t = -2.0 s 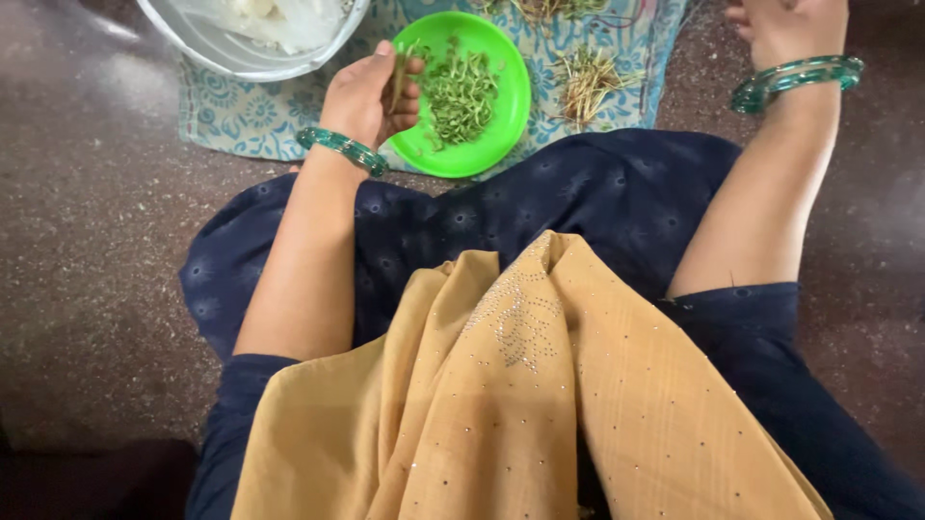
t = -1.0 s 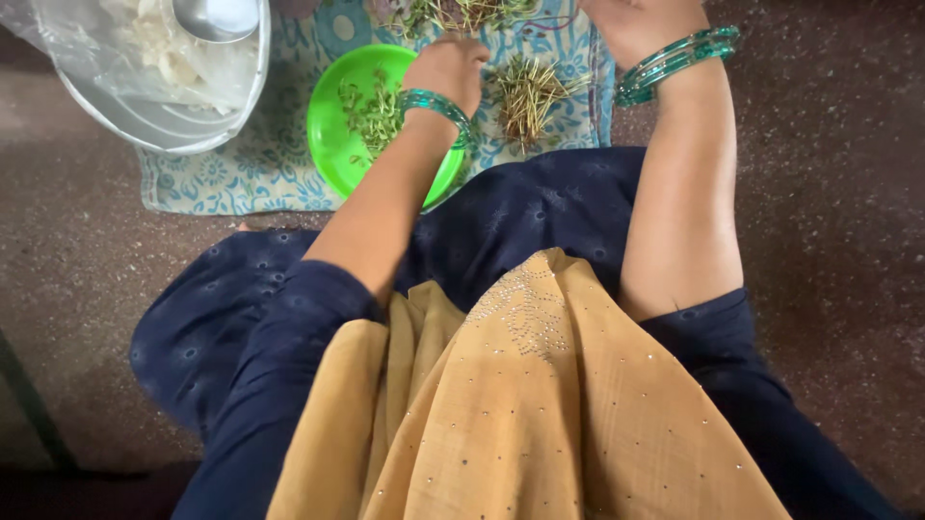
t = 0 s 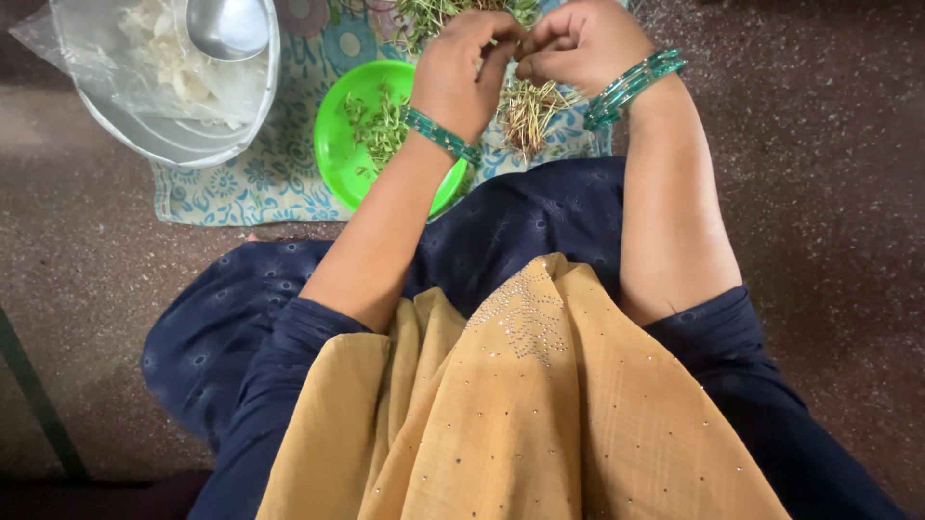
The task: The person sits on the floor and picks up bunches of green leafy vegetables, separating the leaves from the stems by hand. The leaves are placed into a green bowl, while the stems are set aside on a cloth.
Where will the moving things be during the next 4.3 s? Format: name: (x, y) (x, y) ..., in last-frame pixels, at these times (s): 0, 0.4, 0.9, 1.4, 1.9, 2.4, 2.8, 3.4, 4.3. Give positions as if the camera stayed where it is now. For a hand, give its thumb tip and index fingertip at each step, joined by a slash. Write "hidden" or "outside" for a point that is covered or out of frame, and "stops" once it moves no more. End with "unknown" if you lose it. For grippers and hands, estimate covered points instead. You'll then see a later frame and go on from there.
thin leafy green sprig: hidden hidden hidden hidden (537, 20) (428, 87) (321, 164) (308, 163) (324, 157)
left hand: (509, 45)/(511, 28) (495, 37)/(499, 22) (410, 29)/(410, 13) outside (529, 39)/(521, 30) (428, 133)/(424, 103) (317, 184)/(331, 168) (299, 178)/(313, 163) (320, 170)/(328, 159)
right hand: (525, 70)/(520, 57) (529, 62)/(529, 52) (556, 45)/(555, 23) (534, 54)/(546, 26) (537, 6)/outside (429, 97)/(420, 57) (321, 168)/(312, 127) (451, 74)/(440, 53) (466, 52)/(476, 44)

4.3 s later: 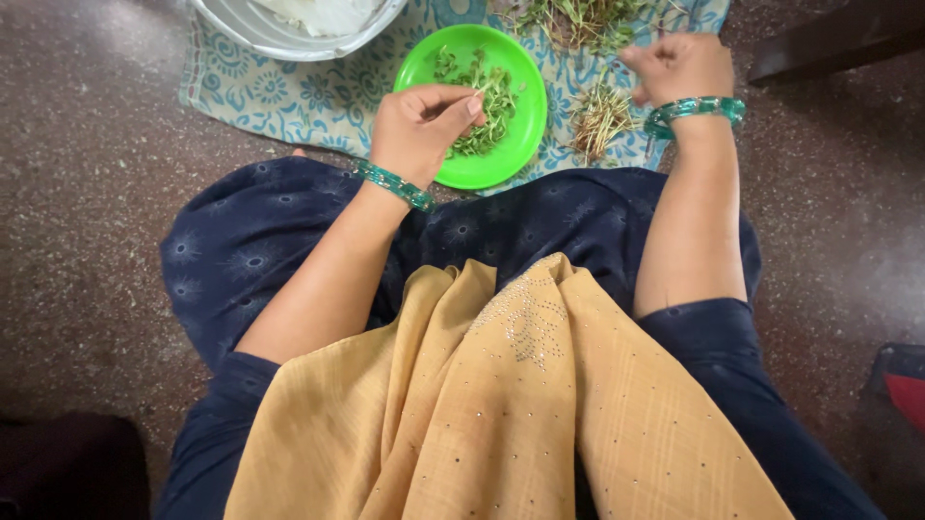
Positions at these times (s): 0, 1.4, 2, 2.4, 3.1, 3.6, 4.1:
thin leafy green sprig: (481, 94) (500, 113) hidden hidden hidden hidden hidden
leafy green sprig: hidden hidden hidden hidden outside (521, 55) (489, 65)
left hand: (474, 104)/(480, 98) (495, 124)/(498, 121) (513, 141)/(514, 127) (517, 150)/(516, 140) (512, 141)/(513, 128) (481, 76)/(477, 39) (477, 88)/(490, 79)
right hand: (619, 62)/(626, 59) (513, 94)/(509, 75) (636, 27)/(643, 18) outside outside (528, 61)/(515, 15) (496, 74)/(502, 27)

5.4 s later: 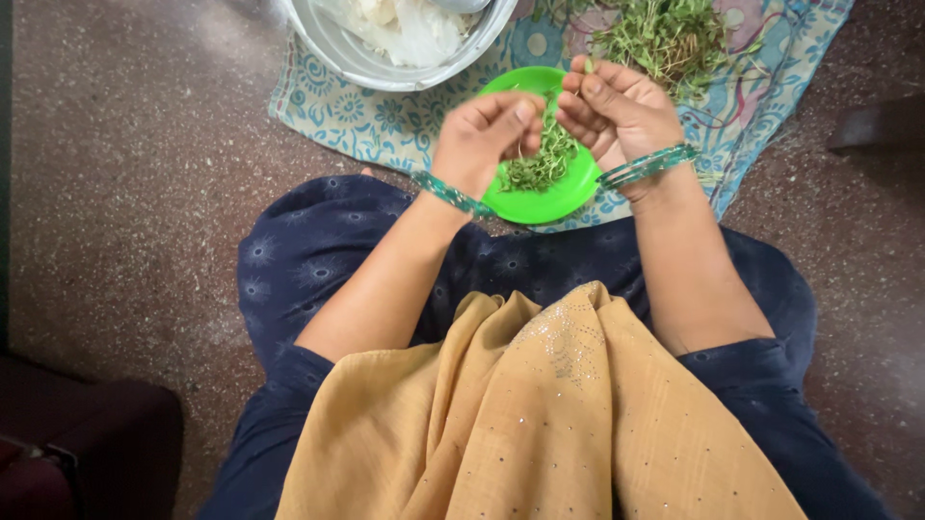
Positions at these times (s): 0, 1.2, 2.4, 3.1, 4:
leafy green sprig: (522, 137) (476, 136) hidden hidden hidden
left hand: (524, 107)/(537, 101) (451, 60)/(467, 50) (501, 106)/(510, 91) (649, 66)/(646, 64) (515, 159)/(513, 149)
right hand: (594, 78)/(579, 68) (497, 161)/(508, 136) (703, 25)/(711, 26) (831, 19)/(833, 13) (770, 28)/(761, 33)

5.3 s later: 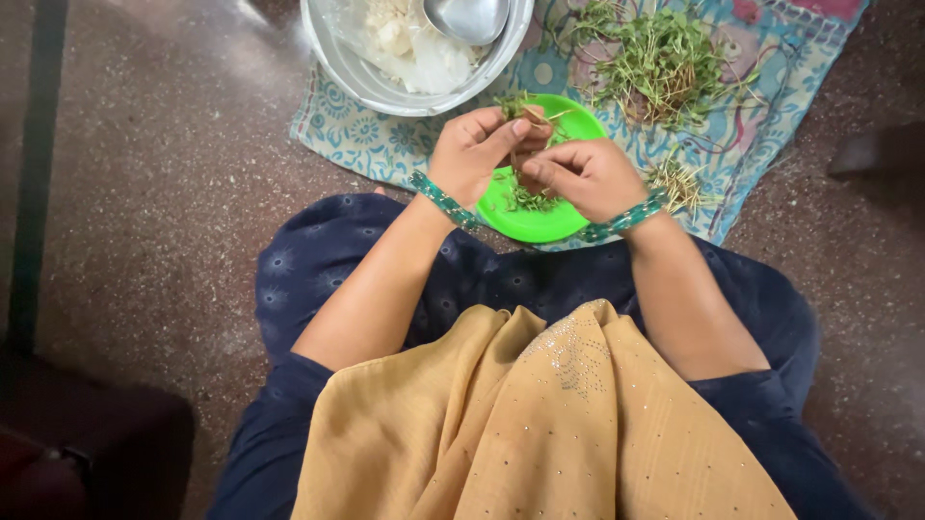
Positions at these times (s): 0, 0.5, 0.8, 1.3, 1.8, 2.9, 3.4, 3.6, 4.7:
small bunch of leafy sprigs: (520, 116) (534, 134) (537, 135) (536, 132) (506, 118) (533, 129) stops
left hand: (520, 125)/(537, 116) (536, 150)/(549, 152) (539, 152)/(549, 159) (533, 148)/(545, 152) (517, 125)/(533, 123) (530, 144)/(536, 153) (529, 137)/(533, 138) (530, 137)/(532, 138) (521, 130)/(528, 141)
right hand: (536, 169)/(529, 172) (555, 141)/(557, 105) (561, 135)/(558, 108) (567, 126)/(561, 105) (573, 137)/(563, 123) (563, 129)/(571, 89) (563, 137)/(579, 83) (550, 143)/(572, 87) (549, 139)/(573, 88)

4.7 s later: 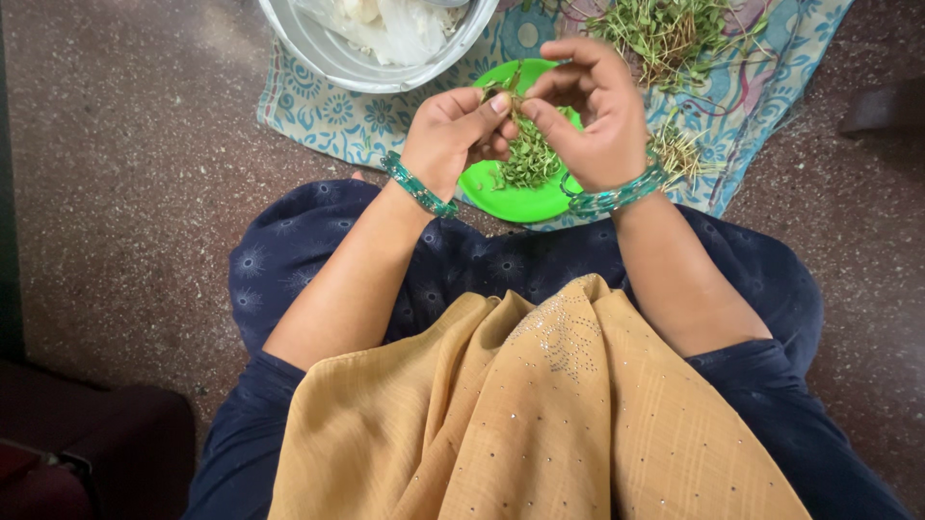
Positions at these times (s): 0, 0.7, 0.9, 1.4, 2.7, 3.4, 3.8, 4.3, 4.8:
small bunch of leafy sprigs: (507, 95) (507, 98) (508, 97) (501, 95) (507, 108) (489, 95) (478, 82) (491, 90) (597, 122)
left hand: (499, 100)/(508, 112) (502, 109)/(502, 124) (506, 110)/(503, 127) (492, 97)/(492, 115) (518, 123)/(505, 144) (499, 107)/(495, 124) (490, 93)/(493, 104) (499, 103)/(504, 111) (600, 131)/(587, 140)
right hand: (528, 109)/(550, 51) (535, 100)/(566, 45) (536, 102)/(565, 49) (525, 112)/(537, 72) (537, 118)/(537, 60) (582, 67)/(586, 26) (578, 78)/(581, 37) outside outside

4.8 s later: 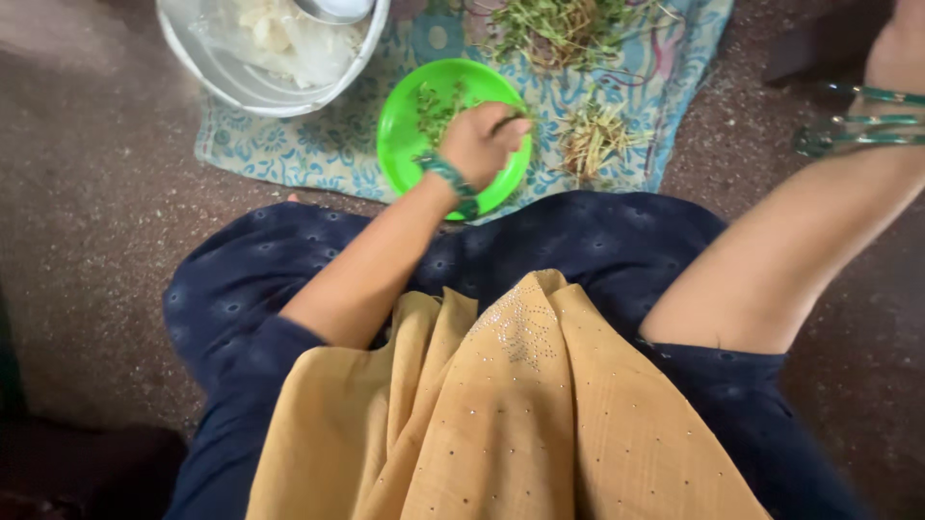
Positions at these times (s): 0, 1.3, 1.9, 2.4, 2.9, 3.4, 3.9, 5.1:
sprig with yellow-green leaves: hidden hidden hidden hidden outside (482, 107) (476, 116) (460, 151)
left hand: (524, 125)/(515, 135) (588, 146)/(570, 148) (388, 208)/(383, 201) (410, 203)/(402, 187) (424, 173)/(427, 159) (467, 145)/(476, 137) (458, 144)/(461, 142) (454, 153)/(460, 152)

